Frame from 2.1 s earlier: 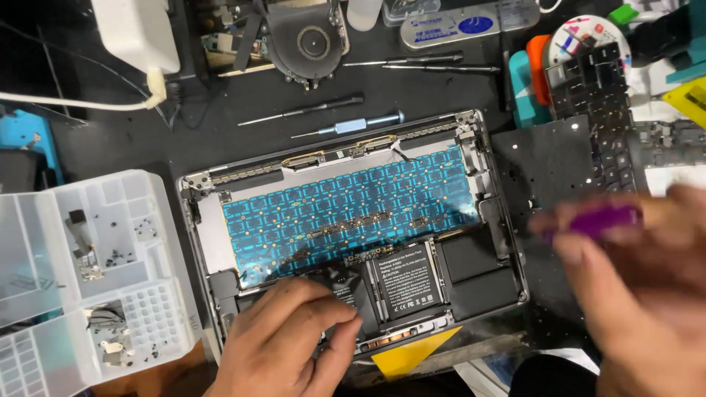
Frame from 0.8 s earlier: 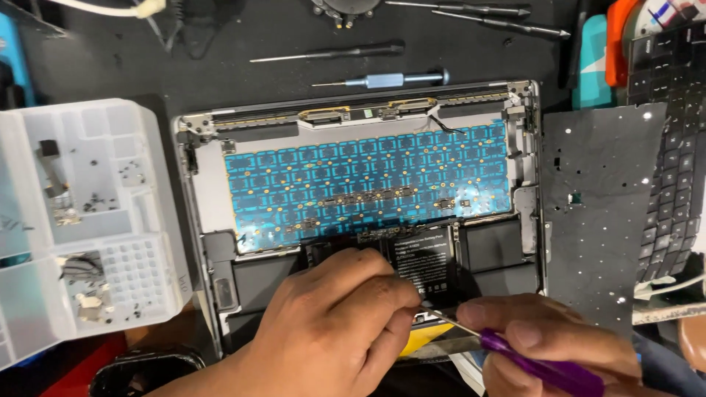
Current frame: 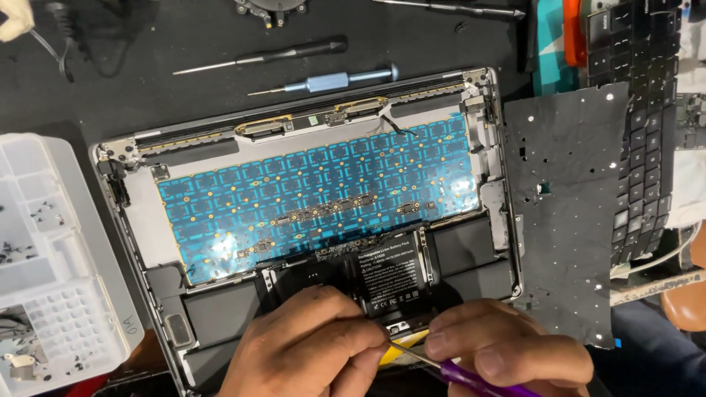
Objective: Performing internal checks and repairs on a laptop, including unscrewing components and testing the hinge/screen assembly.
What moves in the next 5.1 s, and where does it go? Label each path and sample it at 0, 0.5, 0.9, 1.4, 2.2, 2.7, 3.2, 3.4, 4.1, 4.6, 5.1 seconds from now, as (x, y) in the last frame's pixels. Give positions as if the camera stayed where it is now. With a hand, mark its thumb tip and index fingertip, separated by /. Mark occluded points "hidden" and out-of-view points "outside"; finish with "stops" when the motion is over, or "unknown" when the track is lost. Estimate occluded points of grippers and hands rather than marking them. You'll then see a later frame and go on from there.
purple-handled screwdriver: (463, 377) (472, 374) (476, 365) (511, 233) (469, 207) (466, 208) (460, 212) (462, 205) (469, 216) (466, 218) (455, 213)
left hand: (385, 328)/(379, 339) (387, 340)/(382, 335) (390, 344)/(383, 325) (366, 342)/(359, 303) (363, 340)/(352, 301) (363, 344)/(350, 300) (361, 348)/(354, 303) (362, 347)/(353, 304) (352, 395)/(346, 356) outside/(330, 374) outside/(314, 390)
right hand: (457, 387)/(502, 367) (463, 389)/(502, 364) (460, 374)/(508, 353) (513, 227)/(600, 249) (471, 208)/(540, 220) (463, 217)/(546, 222) (474, 229)/(522, 218) (475, 233)/(530, 216) (469, 222)/(524, 226) (468, 227)/(512, 225) (464, 223)/(511, 227)

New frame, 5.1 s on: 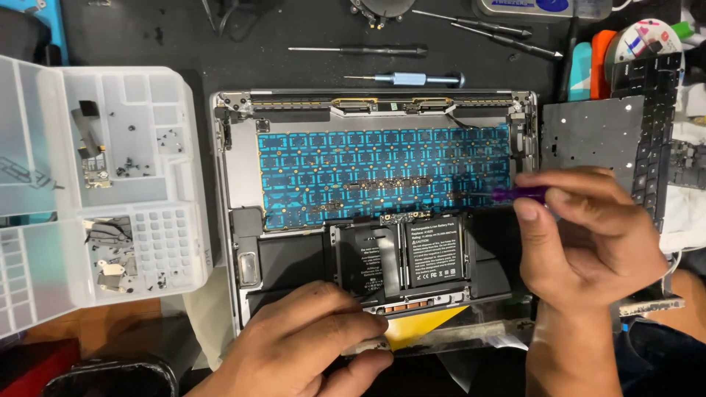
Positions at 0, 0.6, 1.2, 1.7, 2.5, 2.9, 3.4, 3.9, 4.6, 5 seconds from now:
purple-handled screwdriver: (510, 194) (514, 198) (504, 195) (508, 194) (551, 165) (163, 126) (161, 124) (318, 245) (489, 280) (485, 280)
left hand: (389, 352)/(383, 326) (366, 360)/(360, 327) (308, 389)/(305, 347) outside/(290, 366) outside/(247, 359) outside/(193, 382) outside/(180, 377) (89, 266)/(77, 263) (102, 130)/(119, 163) (131, 127)/(160, 142)
right hand: (516, 204)/(559, 206) (521, 202)/(563, 212) (522, 201)/(547, 193) (526, 195)/(557, 206) (543, 162)/(586, 162) (188, 133)/(203, 97) (191, 125)/(203, 97) (343, 267)/(397, 261) (514, 282)/(561, 297) (508, 285)/(540, 291)

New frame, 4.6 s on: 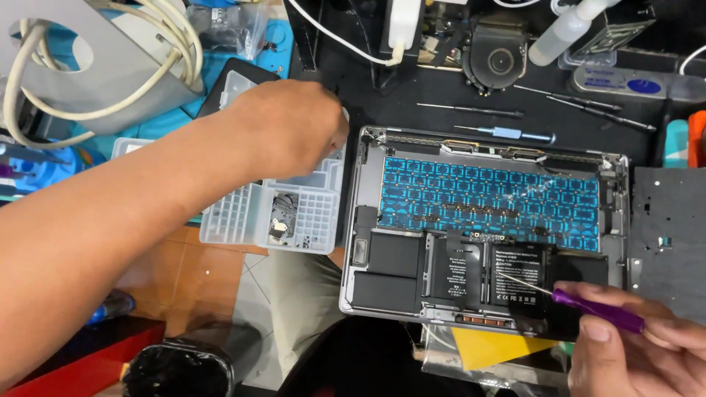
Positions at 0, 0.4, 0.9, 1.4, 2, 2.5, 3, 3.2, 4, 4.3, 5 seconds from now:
purple-handled screwdriver: (574, 301) (570, 303) (568, 305) (569, 304) (578, 306) (617, 269) (598, 251) (552, 298) (527, 310) (513, 307) (499, 208)
left hand: (301, 139)/(303, 161) (312, 141)/(323, 154) (315, 145)/(311, 157) (293, 148)/(318, 149) (328, 147)/(317, 148) (319, 159)/(301, 160) (435, 281)/(424, 269) (441, 265)/(435, 260) (437, 261)/(432, 263) (438, 258)/(432, 261) (451, 212)/(443, 219)
right hand: (601, 306)/(651, 324) (594, 309)/(628, 320) (592, 316)/(647, 335) (592, 319)/(646, 334) (599, 314)/(638, 326) (639, 285)/(704, 295) (601, 259)/(700, 256) (554, 304)/(588, 284) (528, 308)/(560, 323) (517, 324)/(523, 288) (496, 221)/(561, 204)

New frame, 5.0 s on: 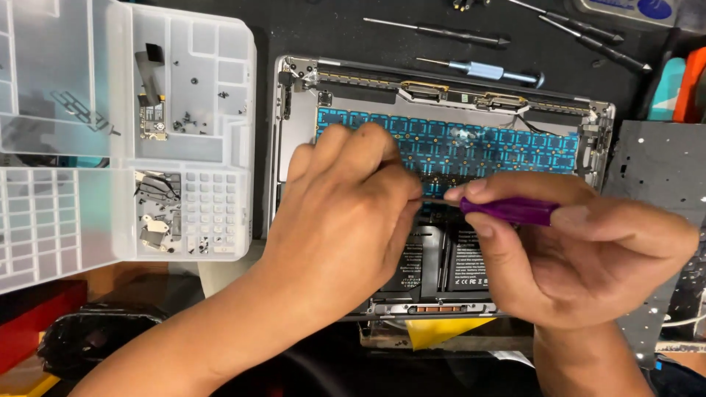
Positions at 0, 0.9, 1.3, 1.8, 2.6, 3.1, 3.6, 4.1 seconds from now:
purple-handled screwdriver: (488, 207) (471, 193) (465, 193) (455, 201) (469, 201) (462, 202) (459, 200) (454, 209)
left hand: (416, 198)/(404, 205) (376, 228)/(400, 209) (375, 222)/(399, 211) (375, 220)/(396, 209) (455, 218)/(449, 208) (419, 219)/(438, 189) (290, 315)/(311, 324) (291, 318)/(310, 336)
right hand: (479, 221)/(589, 220) (464, 206)/(532, 189) (462, 208)/(521, 191) (441, 216)/(502, 206) (463, 223)/(503, 209) (467, 208)/(502, 205) (473, 221)/(514, 202) (456, 221)/(501, 226)

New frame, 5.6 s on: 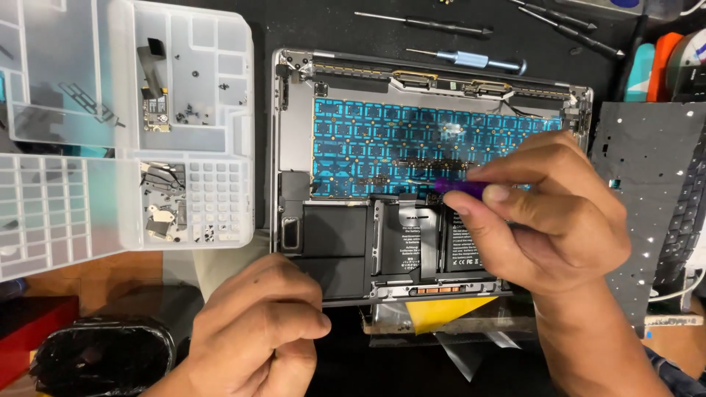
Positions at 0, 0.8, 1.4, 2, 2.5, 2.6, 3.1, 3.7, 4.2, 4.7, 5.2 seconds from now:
purple-handled screwdriver: (452, 186) (581, 117) (594, 180) (581, 184) (576, 182) (579, 186) (580, 180) (577, 190) (554, 29) (547, 41) (547, 41)
left hand: (303, 306)/(319, 327) (308, 294)/(331, 326) (376, 289)/(376, 302) (376, 280)/(381, 298) (365, 279)/(379, 301) (363, 277)/(381, 301) (353, 282)/(379, 311) (328, 297)/(362, 322) (393, 326)/(402, 282) (385, 310)/(425, 246) (439, 309)/(487, 267)
right hand: (455, 192)/(500, 198) (645, 98)/(690, 85) (633, 186)/(640, 185) (579, 208)/(620, 204) (570, 200)/(615, 201) (577, 191)/(617, 202) (588, 192)/(622, 200) (588, 191)/(616, 184) (584, 45)/(598, 44) (537, 348)/(524, 334) (485, 304)/(482, 308)

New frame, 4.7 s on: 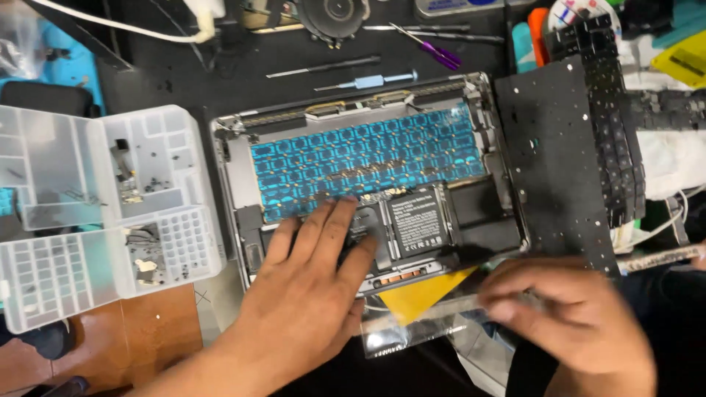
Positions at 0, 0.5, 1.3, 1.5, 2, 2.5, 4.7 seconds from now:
opened laptop with exposed blue keyboard and battery: (367, 190) (372, 188) (391, 222) (392, 219) (395, 223) (386, 213) (384, 195)
left hand: (357, 303)/(369, 237) (399, 290)/(425, 241) (427, 316)/(434, 291) (425, 317)/(433, 288) (423, 323)/(436, 289) (400, 335)/(425, 259) (473, 287)/(486, 237)
right hand: (493, 303)/(481, 294) (451, 279)/(449, 283) (464, 312)/(462, 318) (444, 317)/(441, 287) (418, 327)/(428, 256) (415, 322)/(422, 252) (421, 278)/(409, 239)

